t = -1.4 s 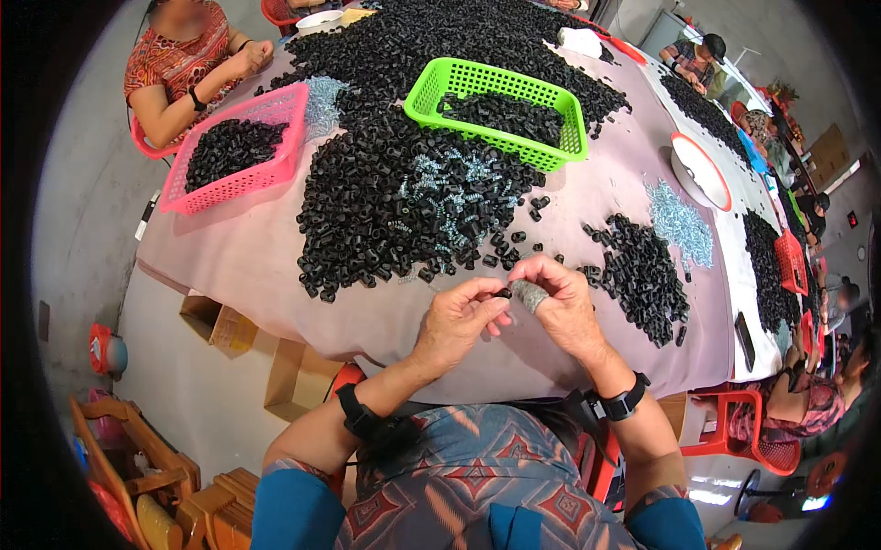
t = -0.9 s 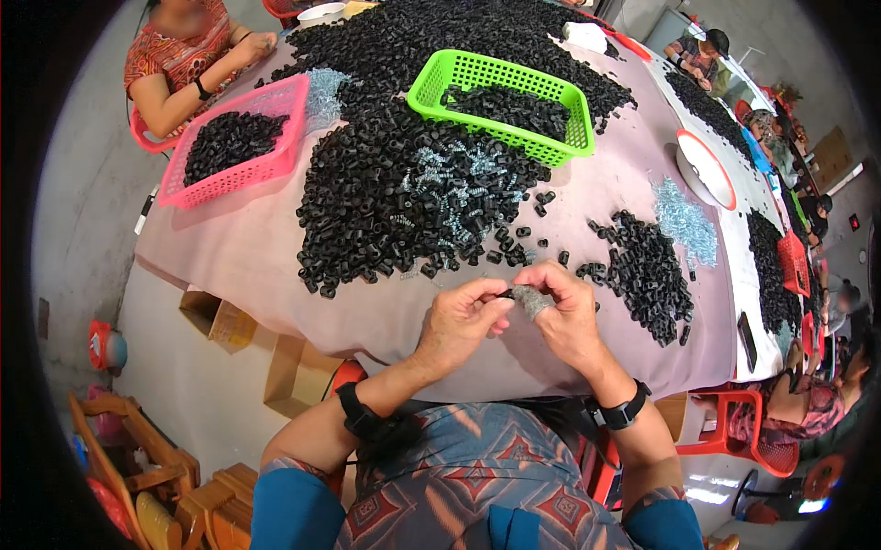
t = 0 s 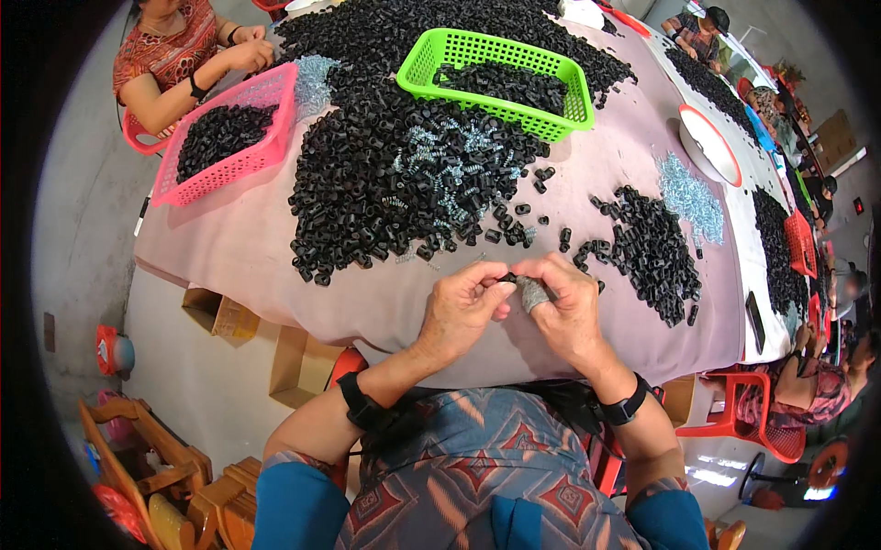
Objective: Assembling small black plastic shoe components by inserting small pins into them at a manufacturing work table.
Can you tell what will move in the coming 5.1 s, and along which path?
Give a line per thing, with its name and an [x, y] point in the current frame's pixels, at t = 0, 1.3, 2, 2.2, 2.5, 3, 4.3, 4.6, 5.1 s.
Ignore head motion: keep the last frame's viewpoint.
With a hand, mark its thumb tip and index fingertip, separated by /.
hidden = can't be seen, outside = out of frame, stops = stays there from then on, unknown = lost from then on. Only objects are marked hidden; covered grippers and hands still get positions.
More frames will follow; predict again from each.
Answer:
small black plastic shoe component: [508, 278] [503, 273] [505, 274] [504, 275] [508, 276] [511, 279] [517, 287] [523, 305] [558, 191]
left hand: [508, 288]/[511, 275] [503, 282]/[506, 271] [505, 283]/[508, 272] [505, 284]/[507, 274] [507, 285]/[510, 274] [510, 288]/[514, 276] [517, 297]/[522, 283] [522, 316]/[532, 304] [527, 331]/[544, 303]
right hand: [539, 296]/[522, 269] [589, 274]/[586, 266] [592, 259]/[586, 244] [587, 254]/[579, 241] [578, 251]/[571, 241] [581, 257]/[570, 241] [544, 293]/[541, 281] [534, 305]/[541, 308] [537, 317]/[523, 331]

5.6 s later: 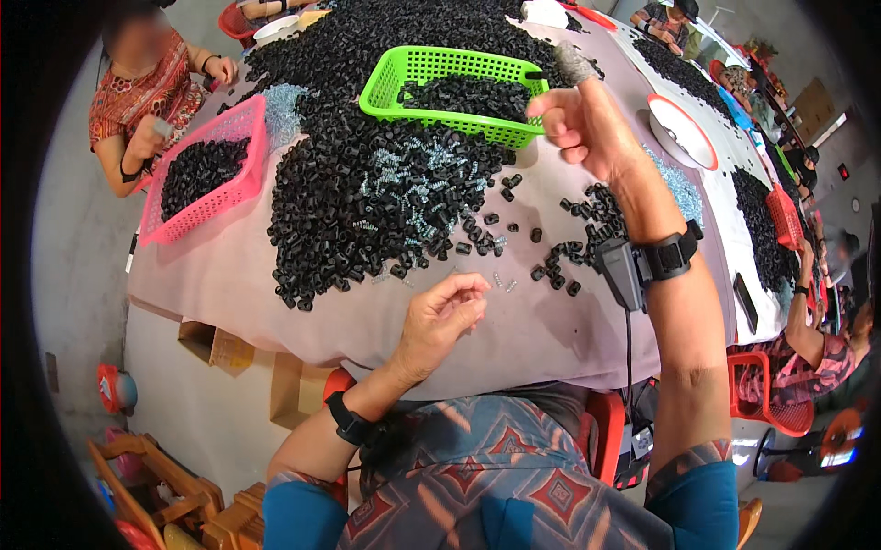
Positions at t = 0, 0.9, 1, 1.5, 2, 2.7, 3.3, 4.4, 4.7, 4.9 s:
small black plastic shoe component: hidden hidden [512, 283] [484, 292] stops
right hand: [558, 60]/[556, 117] [549, 284]/[537, 266] [536, 291]/[522, 273] [529, 288]/[513, 269] [536, 297]/[519, 280] [510, 301]/[503, 285] [511, 303]/[502, 284] [518, 292]/[510, 279] [539, 262]/[537, 258] [548, 243]/[546, 240]

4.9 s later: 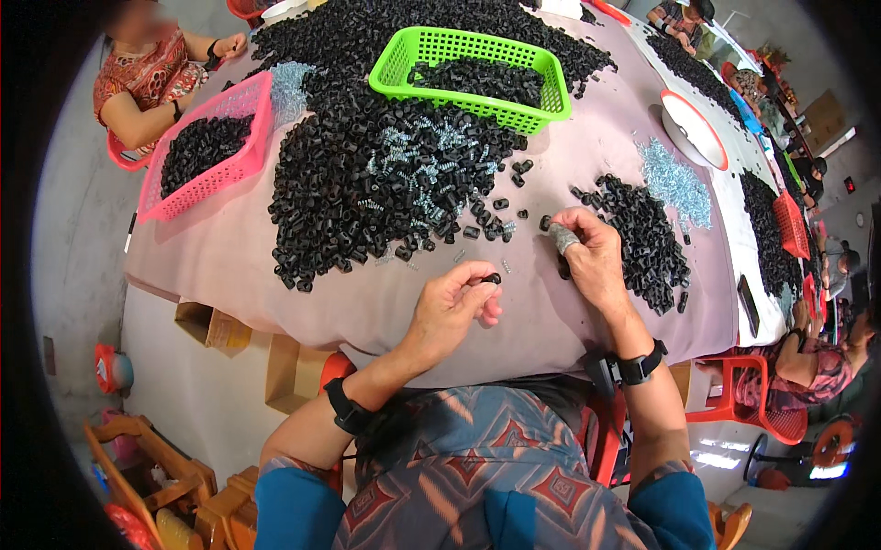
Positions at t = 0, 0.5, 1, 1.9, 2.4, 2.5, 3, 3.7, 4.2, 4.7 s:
small black plastic shoe component: [491, 278] [493, 278] [491, 274] [497, 286] [500, 289] [500, 284] [512, 301] hidden hidden hidden
left hand: [491, 288]/[499, 279] [488, 286]/[497, 275] [488, 284]/[497, 271] [492, 292]/[504, 284] [494, 297]/[501, 280] [495, 294]/[501, 279] [505, 305]/[516, 294] [518, 335]/[534, 310] [474, 277]/[478, 259] [474, 272]/[477, 258]
right hand: [559, 232]/[557, 229] [539, 224]/[529, 212] [513, 276]/[510, 269] [515, 299]/[520, 286] [515, 300]/[517, 294] [517, 296]/[518, 291] [529, 308]/[530, 322] [520, 315]/[504, 335] [550, 139]/[558, 185] [534, 238]/[528, 229]

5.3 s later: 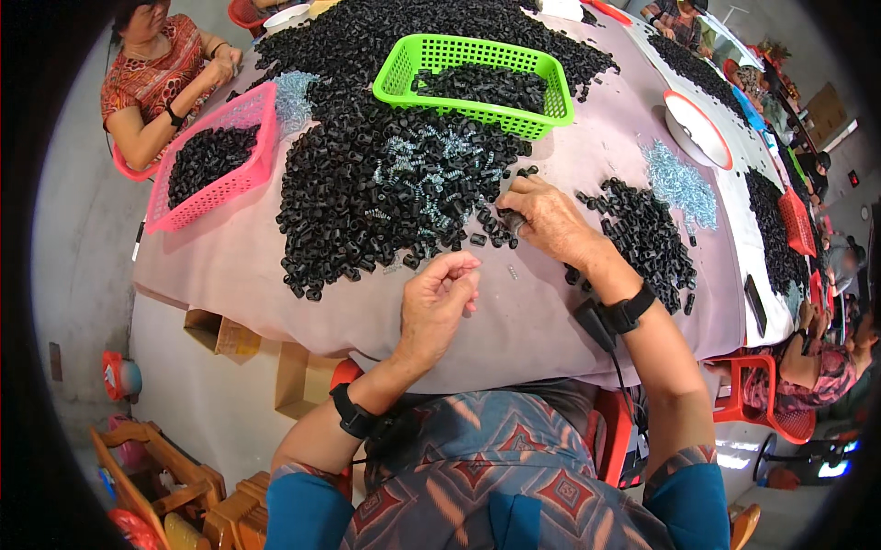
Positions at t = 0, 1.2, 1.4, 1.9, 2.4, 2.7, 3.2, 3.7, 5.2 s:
small black plastic shoe component: hidden [480, 268] [491, 281] [490, 281] [498, 286] [502, 293] [509, 298] [498, 282] [494, 280]
left hand: [474, 279]/[478, 264] [478, 274]/[489, 272] [490, 289]/[497, 285] [490, 288]/[498, 283] [496, 295]/[505, 287] [503, 303]/[512, 290] [506, 308]/[518, 295] [492, 292]/[502, 284] [494, 290]/[501, 279]
right hand: [527, 217]/[507, 203] [541, 281]/[519, 260] [538, 286]/[511, 268] [524, 287]/[511, 271] [520, 284]/[512, 280] [516, 288]/[514, 284] [523, 296]/[518, 289] [535, 255]/[523, 238] [538, 280]/[529, 259]

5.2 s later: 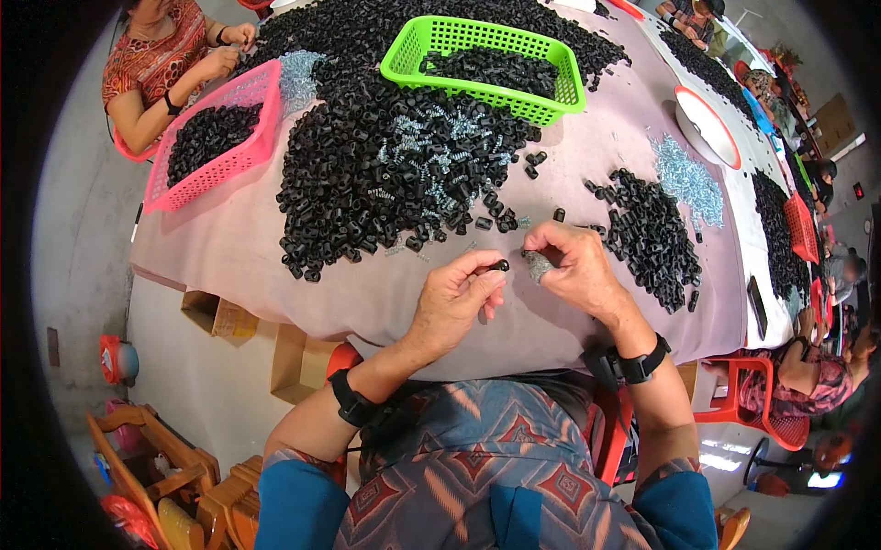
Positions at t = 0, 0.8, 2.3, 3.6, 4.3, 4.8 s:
small black plastic shoe component: [498, 265] [505, 276] [517, 291] hidden hidden hidden
handful of black plastic components: hidden hidden [497, 214] [497, 214] [469, 226] [502, 249]
left hand: [498, 276]/[505, 265] [503, 284]/[509, 274] [514, 300]/[522, 291] [438, 236]/[451, 228] [405, 220]/[415, 202] [428, 229]/[435, 213]
right hand: [543, 267]/[535, 245] [542, 287]/[521, 265] [540, 301]/[536, 299] [595, 43]/[578, 97] [485, 241]/[472, 217] [510, 262]/[502, 239]

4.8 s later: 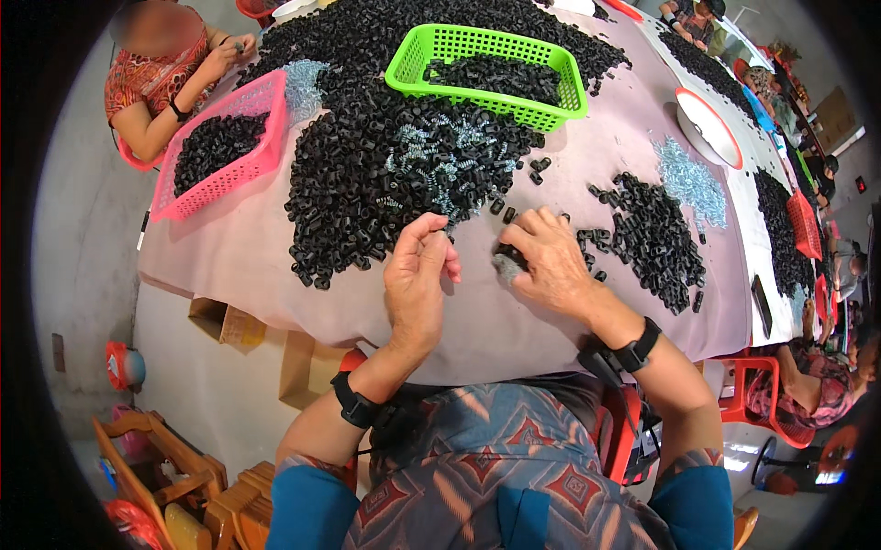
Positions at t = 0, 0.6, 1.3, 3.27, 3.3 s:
small black plastic shoe component: hidden hidden [527, 291] [507, 272] [507, 272]
left hand: [438, 235]/[445, 220] [481, 264]/[486, 246] [527, 303]/[531, 270] [505, 281]/[515, 269] [505, 281]/[515, 270]
right hand: [518, 268]/[510, 245] [584, 252]/[577, 236] [540, 297]/[526, 288] [551, 284]/[549, 268] [550, 286]/[547, 269]

